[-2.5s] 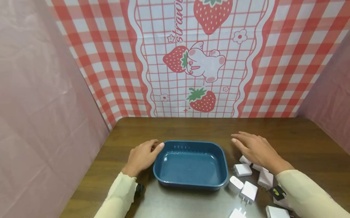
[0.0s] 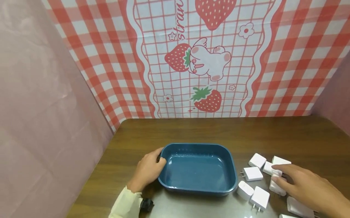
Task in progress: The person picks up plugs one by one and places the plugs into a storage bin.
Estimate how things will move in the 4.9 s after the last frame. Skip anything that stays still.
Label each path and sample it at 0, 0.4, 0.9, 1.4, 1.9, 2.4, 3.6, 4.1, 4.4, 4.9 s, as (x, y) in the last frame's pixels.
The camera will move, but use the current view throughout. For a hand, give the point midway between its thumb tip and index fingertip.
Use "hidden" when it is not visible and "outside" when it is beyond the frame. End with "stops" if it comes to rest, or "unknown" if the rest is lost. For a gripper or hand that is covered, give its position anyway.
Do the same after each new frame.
white charger plug: (270, 168) (270, 168) (270, 168) (267, 167) (266, 165) (266, 156) (244, 149) (231, 149) (223, 150) (212, 157)
right hand: (273, 172) (276, 171) (274, 167) (269, 168) (269, 166) (268, 156) (248, 151) (234, 151) (226, 152) (216, 160)

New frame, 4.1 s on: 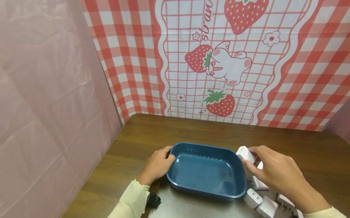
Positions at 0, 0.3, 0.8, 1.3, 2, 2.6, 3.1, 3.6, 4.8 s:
white charger plug: (246, 155) (237, 156) (226, 161) (211, 169) (202, 173) (193, 174) stops
right hand: (248, 157) (240, 158) (229, 165) (214, 171) (204, 173) (196, 174) (194, 175) (203, 168) (259, 171)

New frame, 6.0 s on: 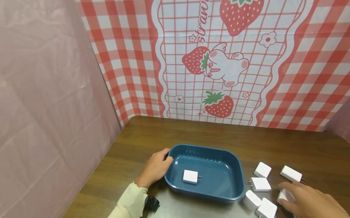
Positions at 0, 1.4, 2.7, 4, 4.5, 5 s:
white charger plug: (285, 196) (280, 185) (260, 169) (223, 164) (213, 162) (203, 157)
right hand: (279, 198) (278, 184) (260, 167) (224, 164) (215, 162) (205, 158)

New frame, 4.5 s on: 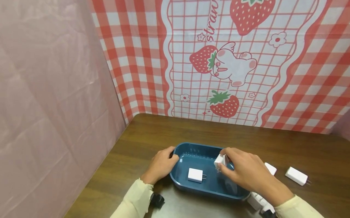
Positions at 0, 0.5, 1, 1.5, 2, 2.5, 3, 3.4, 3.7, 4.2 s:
white charger plug: (220, 162) (211, 156) (206, 152) (208, 152) (197, 151) (189, 153) (186, 159) (186, 161) stops
right hand: (221, 162) (211, 157) (207, 153) (208, 153) (197, 151) (189, 153) (187, 158) stops

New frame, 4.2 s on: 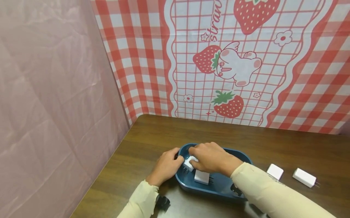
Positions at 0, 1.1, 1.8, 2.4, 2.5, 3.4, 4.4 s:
white charger plug: (264, 202) (264, 202) (264, 202) (264, 202) (264, 202) (264, 202) (261, 208)
right hand: (193, 159) (217, 152) (239, 162) (258, 176) (261, 178) (270, 198) (260, 200)

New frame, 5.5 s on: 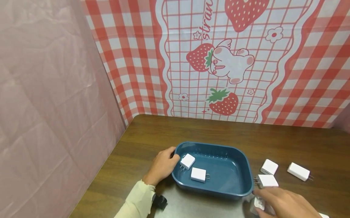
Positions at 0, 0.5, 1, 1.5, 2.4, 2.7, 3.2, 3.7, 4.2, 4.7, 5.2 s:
white charger plug: (258, 205) (263, 201) (269, 192) (267, 181) (242, 166) (235, 161) (223, 155) (215, 153) (211, 154) (207, 155) (205, 153)
right hand: (255, 203) (258, 198) (268, 186) (269, 177) (246, 164) (241, 162) (229, 159) (221, 157) (216, 158) (212, 158) (210, 156)

